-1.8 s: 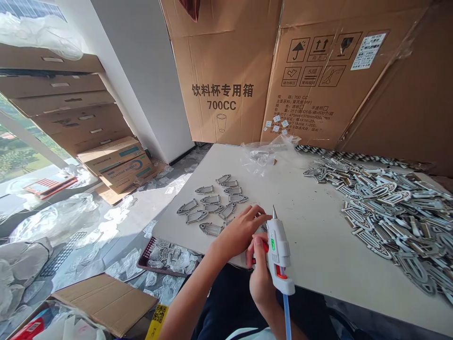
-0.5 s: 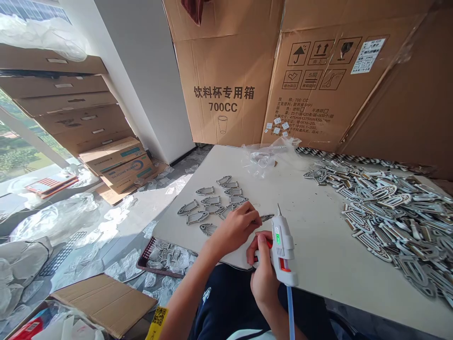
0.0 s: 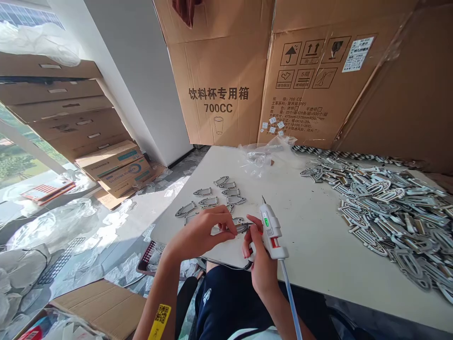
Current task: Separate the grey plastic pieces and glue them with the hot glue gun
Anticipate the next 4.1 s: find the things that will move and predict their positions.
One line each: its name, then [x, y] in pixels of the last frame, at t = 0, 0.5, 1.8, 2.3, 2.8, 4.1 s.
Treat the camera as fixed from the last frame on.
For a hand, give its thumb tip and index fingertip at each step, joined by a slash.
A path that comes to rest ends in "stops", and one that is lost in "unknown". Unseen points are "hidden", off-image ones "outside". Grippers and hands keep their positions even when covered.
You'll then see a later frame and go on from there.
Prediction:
grey pointed plastic piece: [240, 226] [238, 217] [236, 225] stops
left hand: [235, 232]/[235, 237] [239, 213]/[234, 210] [239, 219]/[252, 216] [239, 223]/[247, 226] [242, 225]/[246, 229] [242, 225]/[240, 221]
right hand: [253, 224]/[249, 218] [247, 225]/[248, 228] stops

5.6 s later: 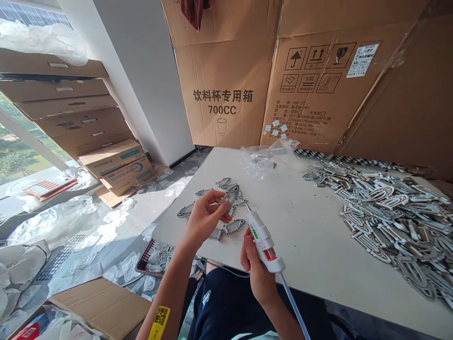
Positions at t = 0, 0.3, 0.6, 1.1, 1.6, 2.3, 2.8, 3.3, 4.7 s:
grey pointed plastic piece: [229, 197] [235, 202] [236, 203] [236, 205] [236, 206] [235, 205] [235, 204] [231, 194] [228, 214]
left hand: [235, 200]/[228, 199] [238, 206]/[232, 203] [241, 208]/[234, 206] [241, 210]/[233, 208] [241, 211]/[233, 209] [235, 210]/[232, 208] [235, 209]/[231, 206] [231, 200]/[229, 198] [236, 207]/[227, 198]
right hand: [246, 236]/[243, 238] [246, 233]/[245, 245] [243, 234]/[244, 245] [243, 235]/[244, 251] [244, 235]/[246, 256] [242, 234]/[240, 248] stops

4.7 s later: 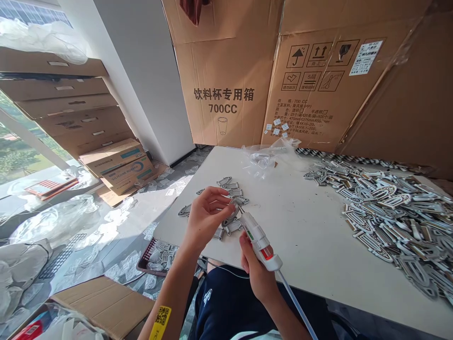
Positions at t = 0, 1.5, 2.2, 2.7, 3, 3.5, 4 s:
white hot glue gun: [258, 240] [259, 239] [260, 239] [259, 237] [252, 234] [262, 234] [268, 230]
grey pointed plastic piece: [230, 213] [229, 214] [229, 215] [222, 211] [219, 209] [200, 175] [218, 166]
left hand: [238, 206]/[229, 197] [238, 207]/[230, 198] [237, 207]/[230, 199] [234, 206]/[233, 205] [229, 202]/[227, 204] [202, 175]/[200, 171] [222, 166]/[218, 163]
right hand: [241, 237]/[241, 246] [243, 237]/[247, 255] [243, 237]/[249, 257] [243, 236]/[245, 248] [240, 236]/[242, 248] [247, 232]/[243, 245] [253, 226]/[249, 239]

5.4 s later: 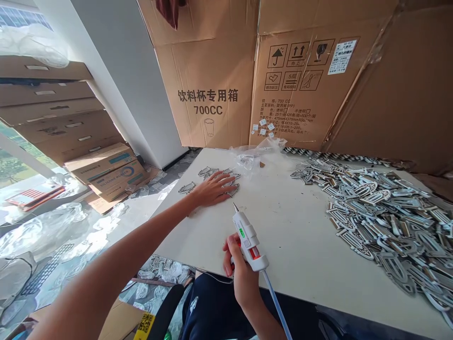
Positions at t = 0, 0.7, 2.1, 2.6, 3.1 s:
white hot glue gun: [248, 240] [246, 238] [216, 234] [192, 226] [174, 220]
small bunch of grey plastic pieces: [210, 187] [199, 191] [209, 178] stops
left hand: [229, 196]/[239, 190] [184, 220]/[194, 196] [216, 257]/[217, 234] unknown
right hand: [232, 237]/[229, 249] [229, 237]/[228, 250] [207, 245]/[209, 237] [240, 256]/[230, 240] [284, 201]/[280, 196]

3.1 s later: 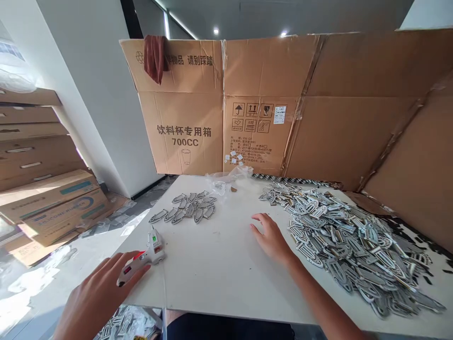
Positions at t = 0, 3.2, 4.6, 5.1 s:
clear plastic bag: [229, 181] [247, 176] [238, 185] [238, 185]
left hand: [142, 264]/[139, 252] [239, 178]/[237, 182] [239, 234]/[233, 238] [249, 229]/[241, 231]
right hand: [253, 224]/[251, 220] [263, 163]/[261, 168] [275, 178]/[274, 182] [296, 232]/[289, 222]

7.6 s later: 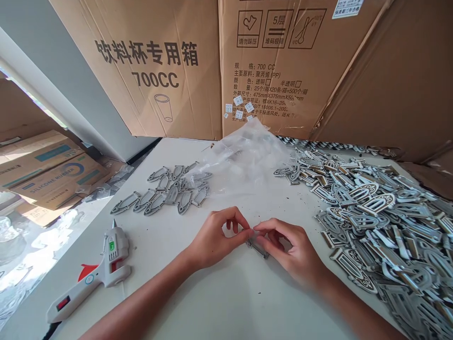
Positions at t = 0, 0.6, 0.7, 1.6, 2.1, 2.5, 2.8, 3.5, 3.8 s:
grey pointed plastic piece: [257, 244] [254, 237] [253, 237] [254, 234] [269, 200] stops
left hand: [251, 231]/[247, 233] [248, 243]/[252, 233] [248, 243]/[254, 233] [251, 242]/[255, 230] [244, 231]/[251, 222] [244, 230]/[251, 229] [248, 242]/[255, 231] [244, 236]/[253, 226] [242, 226]/[248, 220]
right hand: [260, 238]/[254, 235] [263, 249]/[262, 245] [264, 246]/[262, 244] [267, 242]/[259, 246] [291, 205]/[287, 192] [296, 194]/[288, 183] [295, 195]/[287, 183] [300, 196]/[293, 191] [303, 197]/[295, 194]

